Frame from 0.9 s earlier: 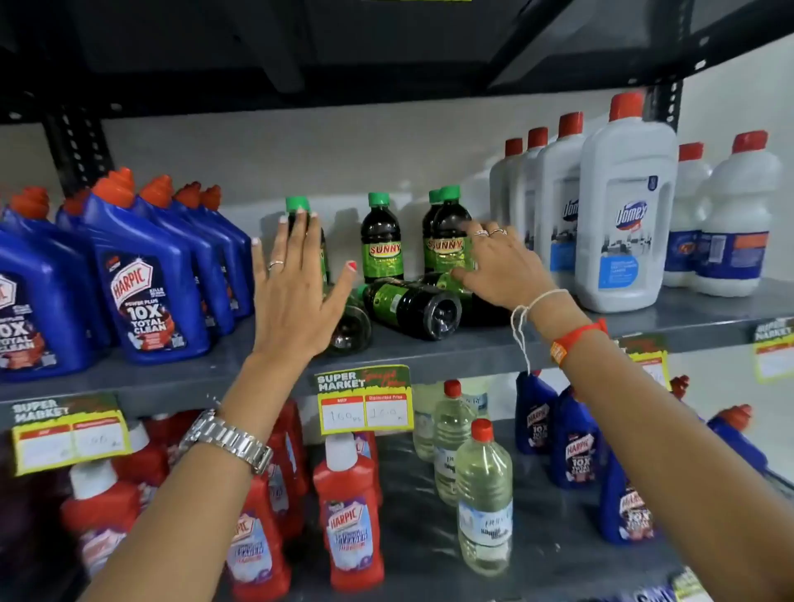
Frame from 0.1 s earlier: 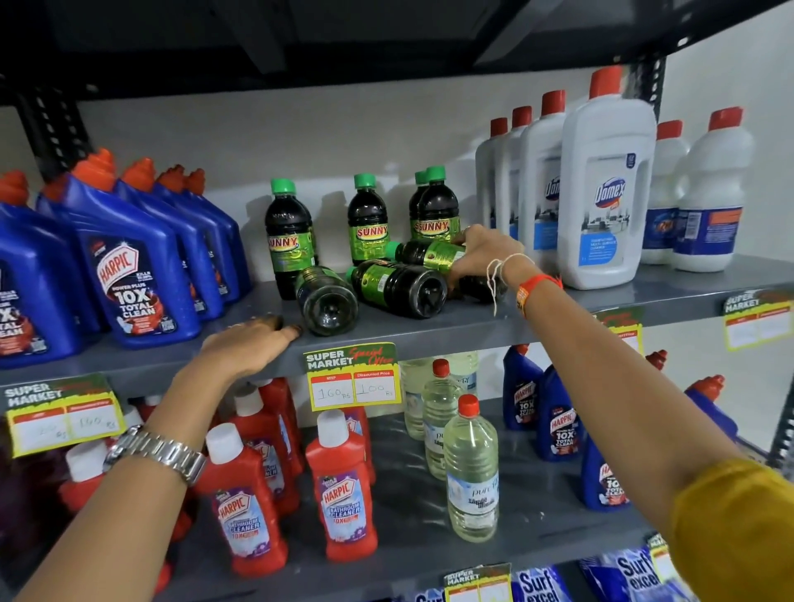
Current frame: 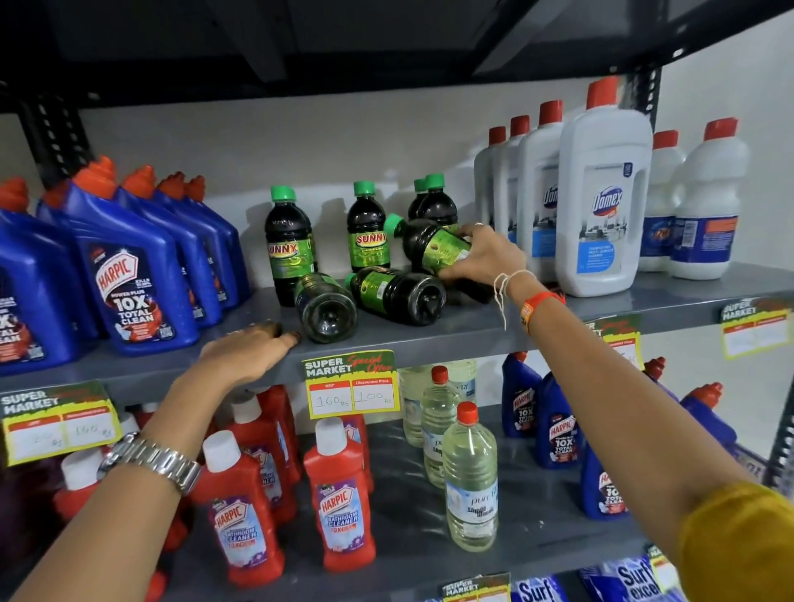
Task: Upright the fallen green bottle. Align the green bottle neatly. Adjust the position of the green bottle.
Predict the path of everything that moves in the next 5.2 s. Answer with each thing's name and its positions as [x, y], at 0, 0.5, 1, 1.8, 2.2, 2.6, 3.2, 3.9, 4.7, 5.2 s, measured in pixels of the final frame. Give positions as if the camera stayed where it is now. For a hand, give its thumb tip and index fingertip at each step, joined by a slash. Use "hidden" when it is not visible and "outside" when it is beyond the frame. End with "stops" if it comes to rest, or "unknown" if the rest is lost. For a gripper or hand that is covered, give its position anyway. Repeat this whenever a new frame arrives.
dark Sunny bottle with green cap and label: [444, 254] [466, 248] stops
dark Sunny bottle with green cap and label: [392, 293] [392, 293] [392, 293] [392, 293] [392, 293] [383, 294] [369, 258] stops
left hand: [293, 333]/[283, 335] [295, 334]/[285, 324] [293, 337]/[285, 326] [279, 348]/[288, 333] [291, 338]/[266, 326] [289, 339]/[261, 329] [290, 341]/[264, 331] [289, 341]/[264, 328] [290, 340]/[264, 326] [274, 346]/[247, 339]
right hand: [437, 275]/[455, 236] [444, 264]/[469, 233] [436, 268]/[496, 231] [439, 272]/[490, 231] [364, 274]/[383, 227] [369, 300]/[386, 275] [344, 258]/[383, 226] [370, 271]/[390, 242] [355, 275]/[403, 221] [276, 300]/[293, 286]

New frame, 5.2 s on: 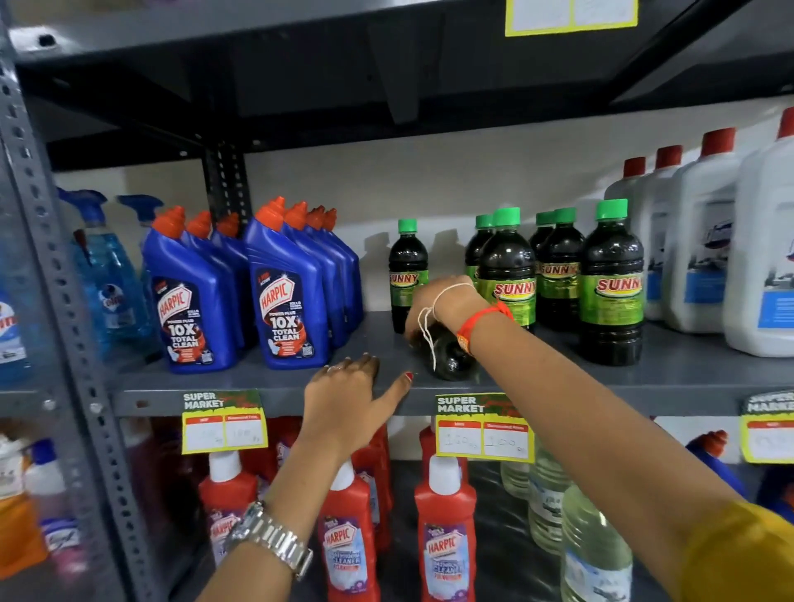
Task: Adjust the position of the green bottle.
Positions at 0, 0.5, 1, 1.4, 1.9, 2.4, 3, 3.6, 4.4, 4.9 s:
dark Sunny bottle with green cap and label: [444, 344] [426, 301] [417, 296] [419, 295] [412, 296] [419, 294] stops
left hand: [410, 376]/[375, 364] [411, 375]/[378, 363] [410, 377]/[383, 362] [409, 377]/[383, 361] [408, 376]/[382, 360] [409, 376]/[382, 356] [430, 337]/[404, 310] [432, 342]/[408, 317] [421, 353]/[376, 327] [412, 374]/[378, 363]
right hand: [406, 329]/[421, 317] [413, 286]/[433, 245] [393, 292]/[430, 246] [391, 312]/[446, 258] [385, 316]/[429, 281] [404, 314]/[437, 286] [491, 338]/[539, 285] [479, 344]/[521, 306] [573, 304]/[632, 264] [578, 347]/[627, 313]

